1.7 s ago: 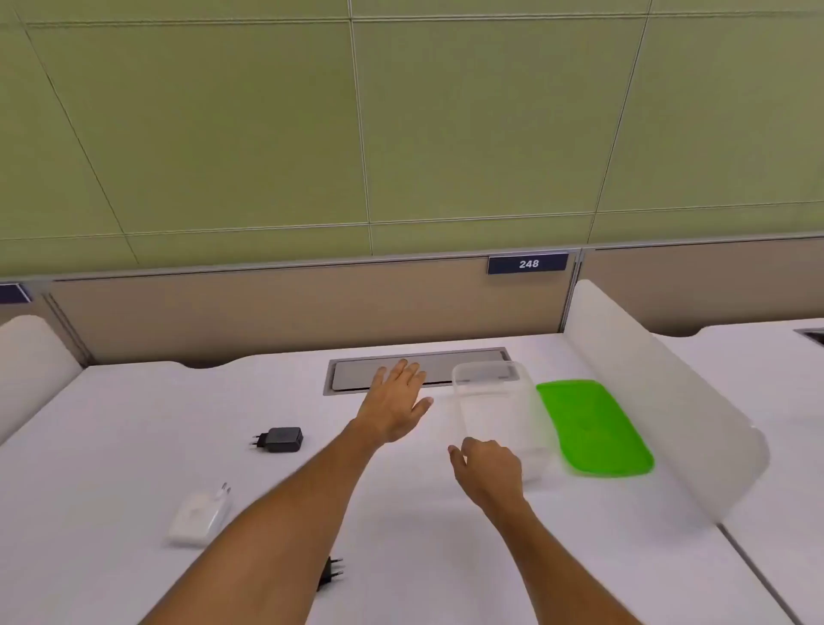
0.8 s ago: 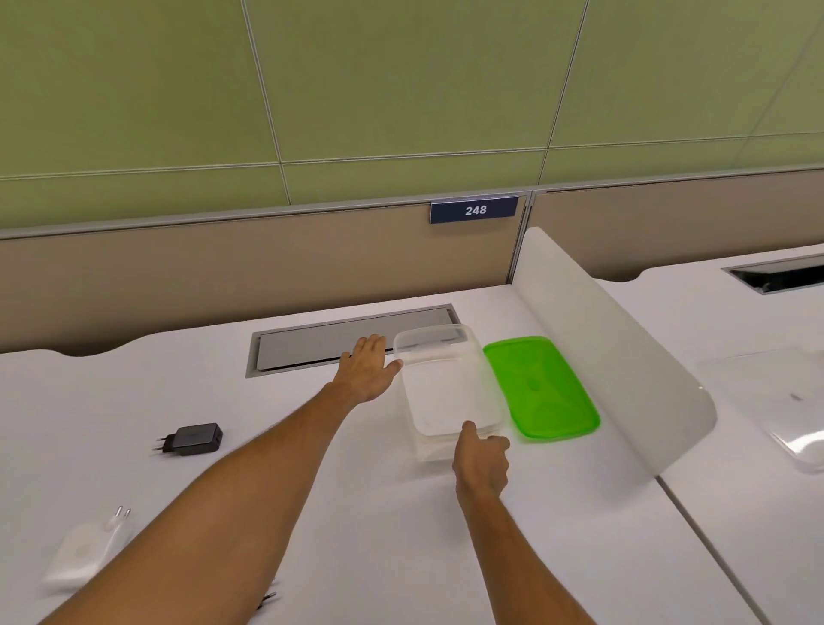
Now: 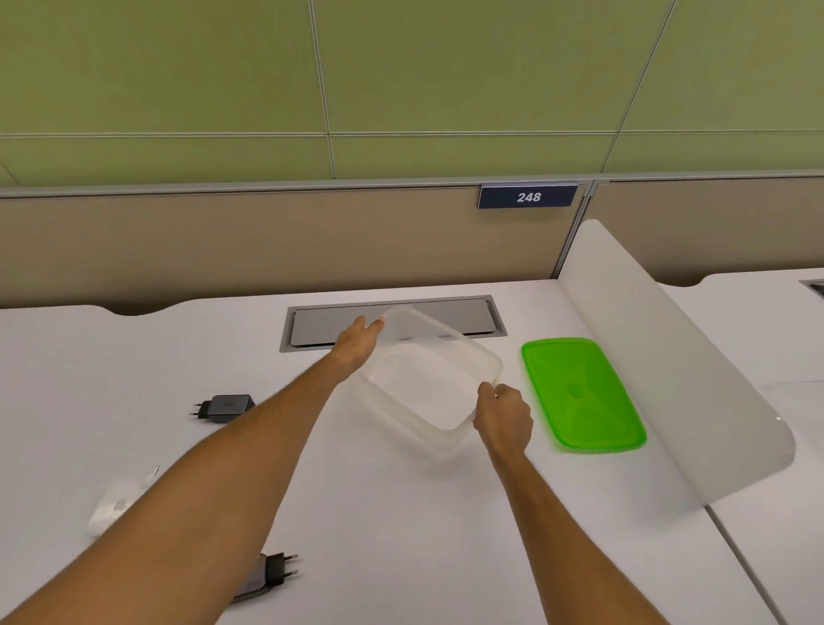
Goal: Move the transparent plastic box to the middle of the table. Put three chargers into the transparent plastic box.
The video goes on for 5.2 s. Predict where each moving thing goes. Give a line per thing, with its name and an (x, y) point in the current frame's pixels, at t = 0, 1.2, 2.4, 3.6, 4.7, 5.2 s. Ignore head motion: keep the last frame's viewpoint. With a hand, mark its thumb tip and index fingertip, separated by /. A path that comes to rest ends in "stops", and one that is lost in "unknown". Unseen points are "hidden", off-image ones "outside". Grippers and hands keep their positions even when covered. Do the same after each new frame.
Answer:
transparent plastic box: (422, 379) (367, 415) stops
dark gray charger: (257, 575) (257, 575) (257, 575) (250, 498) (388, 418) (387, 418)
left hand: (377, 319)/(365, 323) (289, 383)/(296, 401) (238, 487)/(235, 460) (234, 503)/(229, 471) stops
right hand: (486, 391)/(481, 410) (439, 379)/(440, 406) (298, 488)/(290, 468) (261, 510)/(262, 482) (389, 423)/(395, 411) (306, 383)/(314, 386)

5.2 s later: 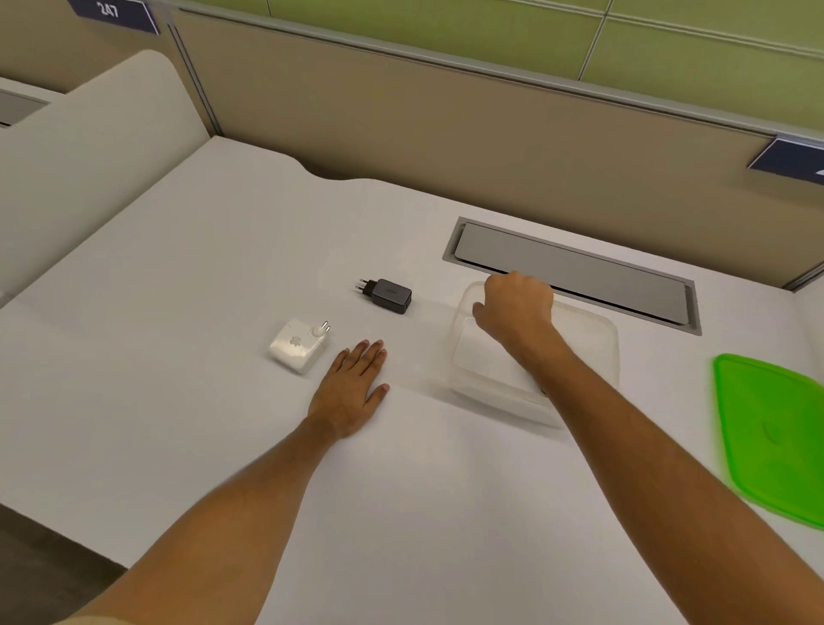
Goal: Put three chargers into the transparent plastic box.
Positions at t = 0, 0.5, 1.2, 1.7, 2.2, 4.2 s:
dark gray charger: (388, 295) (383, 293) (380, 290) (375, 272) (457, 264) (493, 366)
right hand: (486, 302)/(496, 309) (400, 308)/(398, 290) (392, 304)/(393, 281) (368, 288)/(386, 274) (453, 285)/(474, 270) (298, 344)/(319, 319)

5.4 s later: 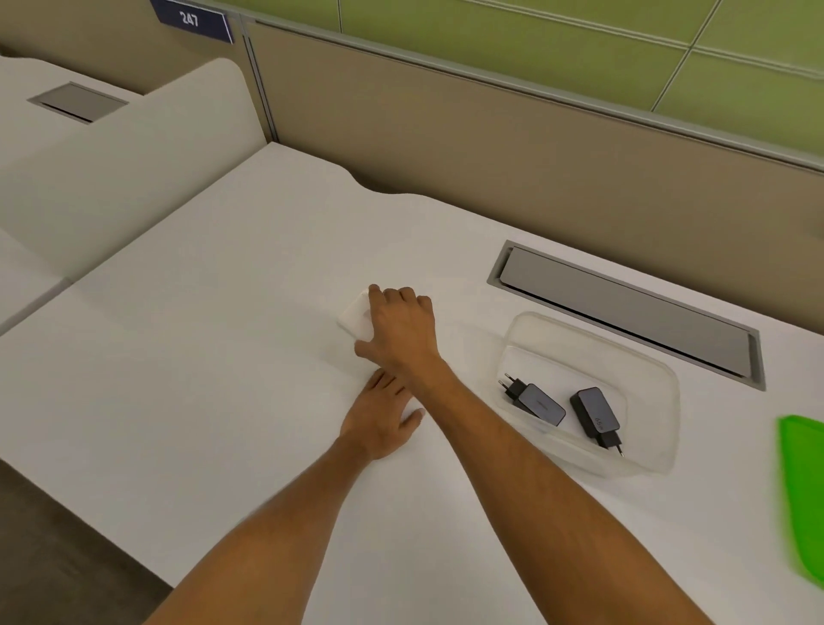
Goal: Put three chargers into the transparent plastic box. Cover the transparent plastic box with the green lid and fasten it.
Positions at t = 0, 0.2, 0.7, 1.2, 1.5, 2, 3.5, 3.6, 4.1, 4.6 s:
green plastic lid: (806, 492) (806, 492) (806, 492) (806, 492) (806, 492) (806, 492) outside outside outside (781, 331)
white square charger: (359, 320) (410, 301) (551, 338) (547, 366) (544, 371) (554, 378) stops
left hand: (421, 406)/(416, 372) (421, 406)/(417, 369) (420, 408)/(419, 372) (420, 408)/(420, 370) (420, 408)/(419, 370) (422, 407)/(417, 371) (559, 340)/(553, 299) (569, 340)/(562, 298) (598, 336)/(587, 292) (610, 328)/(597, 287)
right hand: (363, 341)/(381, 288) (410, 330)/(434, 270) (541, 355)/(575, 320) (547, 387)/(559, 345) (546, 393)/(553, 354) (569, 361)/(573, 337) outside/(823, 579) outside/(823, 581) outside outside

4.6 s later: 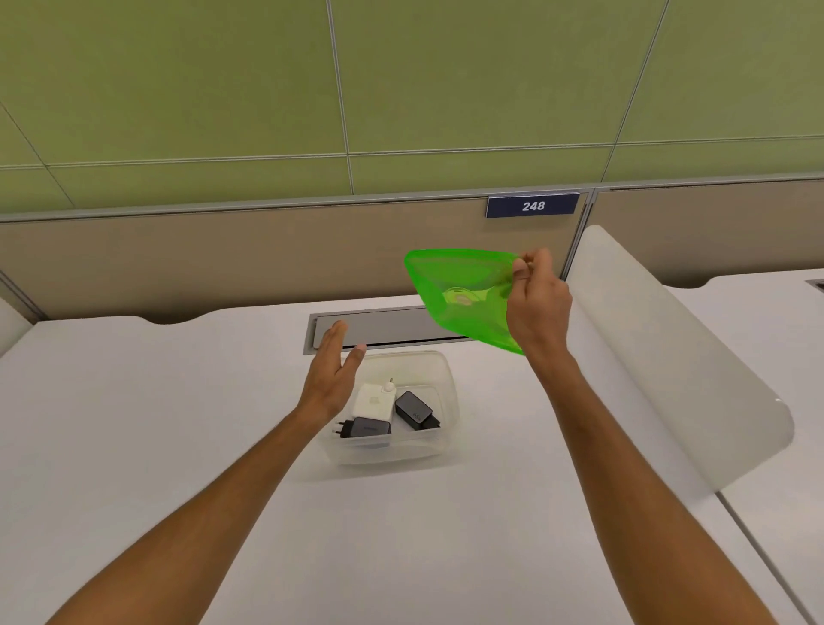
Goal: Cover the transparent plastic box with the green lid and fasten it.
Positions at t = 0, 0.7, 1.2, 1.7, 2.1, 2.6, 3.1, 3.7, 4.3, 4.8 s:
green plastic lid: (474, 298) (385, 349) (381, 384) (383, 392) stops
left hand: (357, 346)/(343, 322) (319, 348)/(311, 326) (324, 376)/(328, 375) (322, 384)/(315, 380) (323, 382)/(320, 373) (324, 360)/(329, 360) (325, 362)/(328, 361) (326, 360)/(327, 359) (321, 358)/(326, 360) (323, 412)/(317, 430)
right hand: (526, 259)/(522, 265) (454, 306)/(453, 300) (435, 356)/(442, 341) (434, 361)/(447, 352) (439, 367)/(446, 355) (437, 355)/(443, 346) (438, 344)/(439, 354) (437, 344)/(447, 358) (439, 348)/(449, 378) (444, 397)/(458, 435)

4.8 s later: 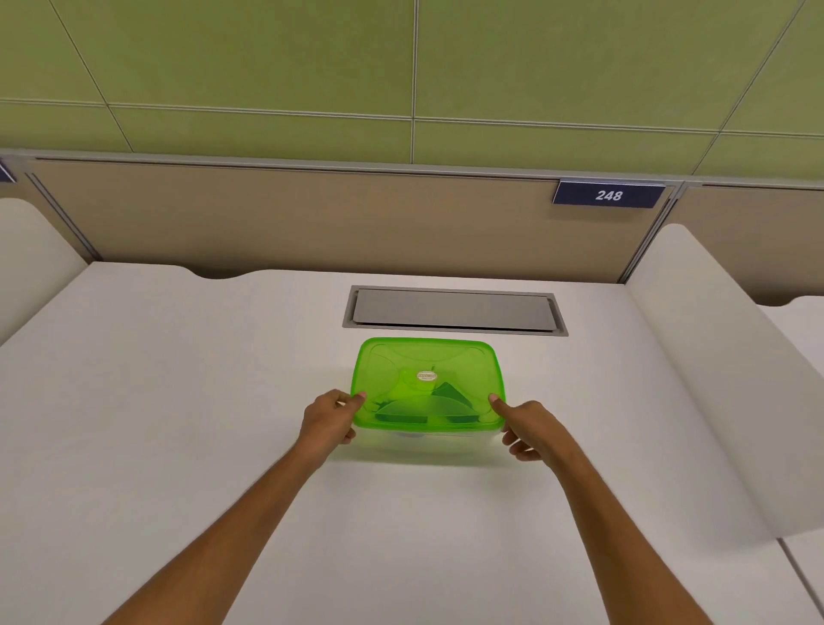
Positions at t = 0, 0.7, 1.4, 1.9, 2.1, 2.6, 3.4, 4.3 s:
left hand: (362, 393)/(355, 409) (366, 411)/(358, 422) (419, 403)/(391, 357) (424, 404)/(409, 359) (423, 404)/(409, 359) (425, 402)/(409, 358) (425, 403)/(409, 359) (425, 402)/(406, 352)
right hand: (490, 396)/(500, 436) (487, 409)/(493, 442) (482, 410)/(501, 420) (483, 414)/(496, 423) (483, 414)/(498, 422) (506, 367)/(500, 403) (509, 377)/(508, 403) (510, 356)/(517, 391)

